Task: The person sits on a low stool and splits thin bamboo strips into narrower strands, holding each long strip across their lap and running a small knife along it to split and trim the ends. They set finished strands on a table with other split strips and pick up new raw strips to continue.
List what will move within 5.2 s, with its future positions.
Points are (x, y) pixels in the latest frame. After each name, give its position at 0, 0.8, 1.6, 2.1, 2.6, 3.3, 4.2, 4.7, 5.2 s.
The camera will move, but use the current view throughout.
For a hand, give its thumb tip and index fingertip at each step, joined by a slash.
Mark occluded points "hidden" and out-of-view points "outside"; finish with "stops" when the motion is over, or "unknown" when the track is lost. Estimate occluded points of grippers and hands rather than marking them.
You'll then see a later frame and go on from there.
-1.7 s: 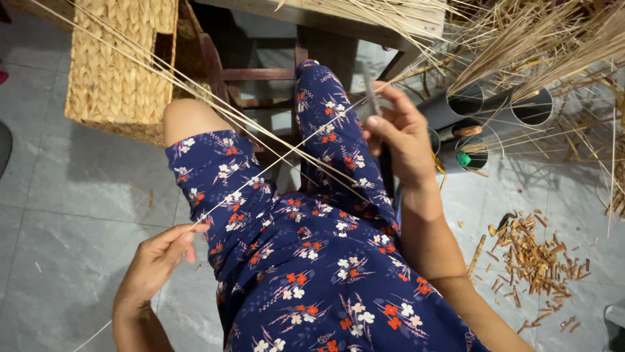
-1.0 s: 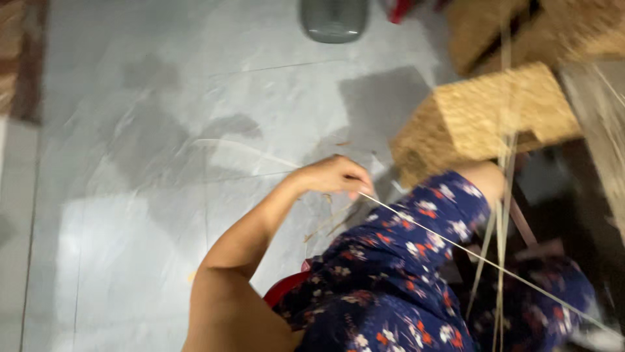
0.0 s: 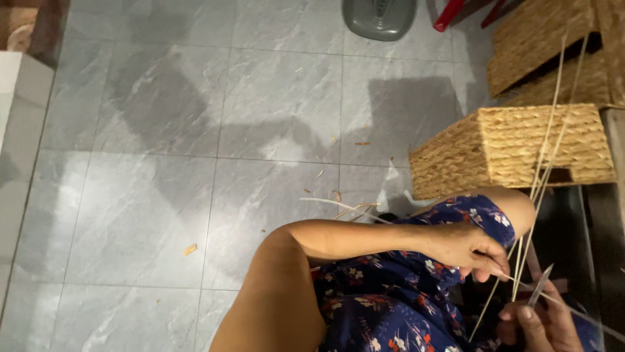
small knife with black handle: (525, 313) hidden outside (546, 345) (486, 334) outside outside outside (495, 346)
long thin bamboo strip: (503, 276) (490, 273) (571, 332) (559, 268) (534, 192) (498, 227) (459, 267) (517, 295) (565, 302)
left hand: (496, 271)/(503, 275) (437, 247)/(438, 250) (422, 246)/(420, 248) (452, 261)/(455, 262) (534, 233)/(530, 227) (467, 196)/(474, 198) (421, 247)/(427, 252) (452, 268)/(455, 271) (471, 277)/(474, 280)
right hand: (529, 312)/(543, 284) outside/(600, 331) outside (549, 335)/(573, 308) (491, 327)/(508, 287) outside outside (520, 351)/(555, 331) (495, 335)/(513, 304)

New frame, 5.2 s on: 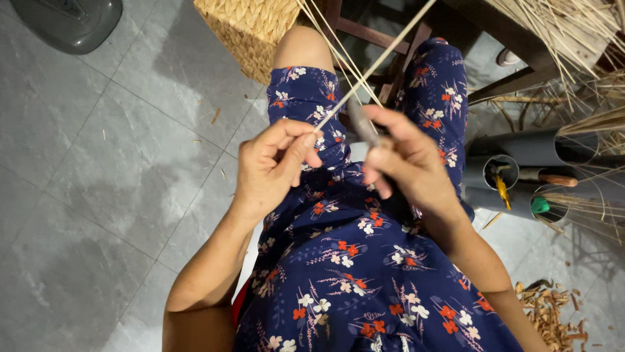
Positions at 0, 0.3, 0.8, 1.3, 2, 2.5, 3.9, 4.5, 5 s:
small knife with black handle: (381, 156) (362, 167) (365, 167) (393, 142) (364, 160) (417, 125) (456, 108) (422, 137) (571, 120)
long thin bamboo strip: (376, 65) (409, 81) (410, 80) (406, 89) (399, 82) (382, 112) (318, 154) (320, 135) (323, 102)
thin curled bamboo sliver: hidden hidden hidden (375, 136) (340, 162) (365, 205) (352, 211) (422, 151) (498, 167)
left hand: (312, 137)/(317, 134) (330, 147)/(330, 145) (324, 155)/(325, 156) (306, 169)/(309, 168) (320, 150)/(319, 149) (295, 168)/(298, 166) (288, 166)/(293, 165) (305, 149)/(312, 149) (295, 135)/(303, 132)
right hand: (369, 152)/(361, 111) (350, 163)/(338, 128) (351, 163)/(341, 139) (377, 141)/(371, 117) (356, 153)/(349, 127) (410, 116)/(411, 90) (457, 92)/(466, 57) (413, 124)/(415, 92) (548, 108)/(546, 108)

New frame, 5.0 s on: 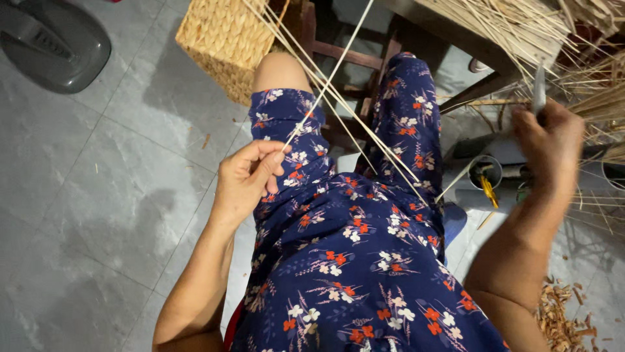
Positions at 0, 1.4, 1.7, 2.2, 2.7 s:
small knife with black handle: (537, 122) (483, 140) (508, 147) (546, 159) (553, 56)
long thin bamboo strip: (303, 122) (282, 156) (327, 123) (249, 113) outside
left hand: (279, 154)/(286, 151) (271, 162)/(271, 162) (221, 160)/(219, 157) (88, 156)/(82, 152) outside
right hand: (515, 113)/(514, 113) (460, 132)/(462, 129) (515, 121)/(515, 128) (560, 123)/(553, 129) (571, 5)/(561, 8)

